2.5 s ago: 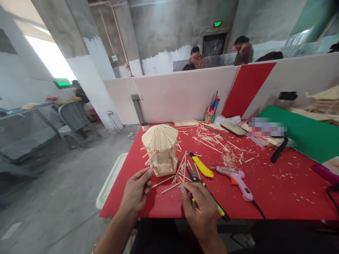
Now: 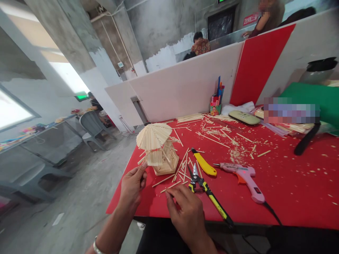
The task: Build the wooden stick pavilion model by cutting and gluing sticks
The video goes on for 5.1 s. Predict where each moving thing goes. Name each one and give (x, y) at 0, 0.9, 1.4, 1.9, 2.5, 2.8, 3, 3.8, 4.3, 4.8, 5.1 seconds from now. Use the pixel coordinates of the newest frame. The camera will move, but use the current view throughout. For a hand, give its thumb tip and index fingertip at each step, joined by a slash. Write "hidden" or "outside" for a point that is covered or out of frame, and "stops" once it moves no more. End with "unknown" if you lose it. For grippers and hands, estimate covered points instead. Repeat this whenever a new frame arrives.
yellow and black snips: (203, 186) (203, 186) (203, 186) (203, 186) (203, 186) (203, 186) (203, 186) (203, 186) (203, 186) (203, 186) (195, 183)
short wooden stick: (146, 162) (145, 161) (145, 161) (145, 161) (145, 161) (145, 161) (144, 161) (145, 161) (144, 161) (152, 174) (163, 182)
left hand: (149, 163)/(146, 173) (148, 164)/(145, 173) (148, 163)/(145, 172) (147, 163)/(145, 172) (147, 163)/(145, 172) (147, 163)/(145, 172) (147, 163)/(145, 172) (147, 163)/(145, 171) (147, 164)/(144, 173) (153, 177)/(153, 180) (165, 186)/(165, 187)
right hand: (171, 194)/(166, 193) (172, 194)/(166, 193) (172, 194)/(166, 193) (171, 194)/(166, 193) (171, 194)/(166, 194) (171, 194)/(166, 193) (171, 194)/(166, 193) (172, 193)/(166, 193) (171, 195)/(166, 194) (186, 190)/(181, 186) (187, 200)/(198, 180)

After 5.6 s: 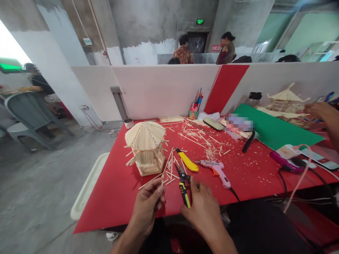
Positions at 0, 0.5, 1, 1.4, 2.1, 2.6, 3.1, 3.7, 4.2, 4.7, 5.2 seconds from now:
yellow and black snips: (184, 183) (195, 190) (172, 201) (171, 202) (174, 201) (172, 204) (179, 181) (182, 183) stops
short wooden stick: (162, 183) (164, 183) (161, 185) (161, 188) (162, 185) (163, 188) (152, 181) (137, 174) (133, 170) (135, 166) (136, 165)
left hand: (165, 187)/(162, 181) (167, 185)/(166, 182) (164, 187)/(164, 184) (162, 190)/(163, 189) (164, 188)/(163, 184) (164, 191)/(165, 189) (154, 183)/(154, 186) (136, 177)/(136, 185) (132, 173)/(133, 182) (130, 170)/(135, 169) (129, 172)/(135, 167)
right hand: (189, 202)/(189, 179) (209, 203)/(187, 188) (180, 232)/(178, 190) (178, 232)/(177, 191) (175, 216)/(176, 188) (174, 222)/(173, 192) (178, 186)/(185, 172) (142, 183)/(136, 179) (138, 183)/(133, 177) (138, 175)/(134, 171) (138, 171)/(135, 167)

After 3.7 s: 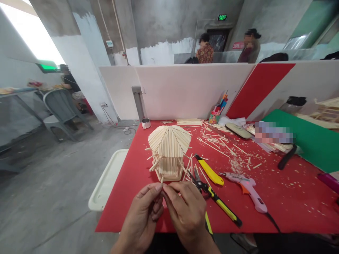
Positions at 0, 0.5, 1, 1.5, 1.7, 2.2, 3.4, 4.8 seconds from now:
pink hot glue gun: (247, 186) (247, 186) (247, 186) (247, 186) (247, 186) (247, 186) (247, 186) (241, 171)
short wooden stick: (162, 181) (157, 175) (158, 171) (159, 169) (159, 169) (158, 168) (158, 169) (156, 174)
left hand: (162, 184)/(160, 192) (157, 179)/(156, 188) (154, 175)/(158, 173) (153, 176)/(156, 170) (153, 176)/(157, 170) (153, 176)/(157, 169) (151, 173)/(157, 168) (157, 180)/(157, 187)
right hand: (168, 192)/(162, 187) (162, 190)/(158, 183) (162, 180)/(159, 177) (162, 176)/(159, 172) (161, 176)/(158, 172) (161, 176)/(158, 169) (162, 179)/(158, 168) (236, 186)/(239, 186)

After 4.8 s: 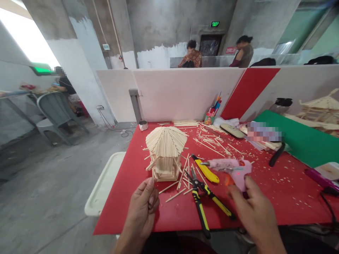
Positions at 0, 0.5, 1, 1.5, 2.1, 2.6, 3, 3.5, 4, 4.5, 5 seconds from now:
pink hot glue gun: (234, 169) (187, 171) (183, 173) (183, 172) (181, 171) (180, 172) (183, 169) (179, 167) (178, 168) (178, 168) (180, 173)
short wooden stick: (153, 174) (153, 180) (151, 181) (152, 178) (151, 176) (151, 177) (152, 173) (154, 172) stops
left hand: (155, 180)/(154, 187) (153, 186)/(155, 196) (152, 188)/(152, 200) (152, 181)/(153, 192) (152, 179)/(153, 189) (152, 180)/(153, 189) (152, 177)/(154, 181) (152, 175)/(154, 177) (153, 175)/(154, 176) stops
right hand: (229, 184)/(232, 184) (187, 181)/(195, 180) (188, 182)/(193, 187) (188, 181)/(191, 183) (185, 179)/(188, 180) (186, 180)/(188, 181) (181, 174)/(191, 170) (180, 172)/(189, 169) (183, 172)/(187, 165) (184, 172)/(188, 168) (184, 177)/(189, 172)

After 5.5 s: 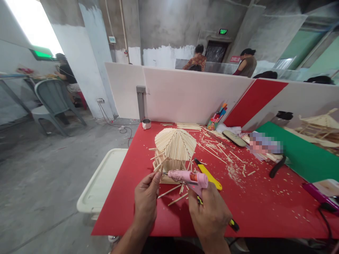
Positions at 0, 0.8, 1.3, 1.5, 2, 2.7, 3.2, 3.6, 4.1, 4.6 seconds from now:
pink hot glue gun: (193, 180) (241, 187) (245, 189) stops
left hand: (161, 174)/(161, 175) (163, 171)/(159, 177) (161, 171)/(159, 176) (161, 172)/(159, 175) (160, 172)/(156, 170) stops
right hand: (195, 184)/(199, 178) (235, 186)/(242, 187) (167, 187)/(159, 169) (164, 182)/(158, 166) (162, 179)/(157, 165) (166, 179)/(160, 162) stops

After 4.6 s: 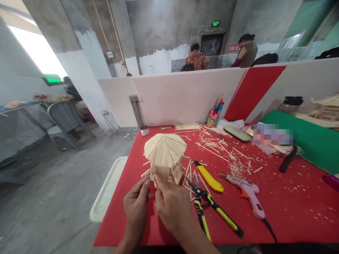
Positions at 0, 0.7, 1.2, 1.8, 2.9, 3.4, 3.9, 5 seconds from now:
left hand: (150, 181)/(151, 178) (151, 182)/(150, 178) (151, 182)/(150, 177) (150, 183)/(150, 178) (147, 184)/(147, 184) (204, 196)/(204, 201) (213, 182)/(212, 180) (200, 202)/(201, 198)
right hand: (160, 188)/(154, 172) (160, 189)/(154, 172) (159, 190)/(150, 179) (158, 192)/(148, 181) (163, 193)/(155, 181) (212, 166)/(209, 168) unknown

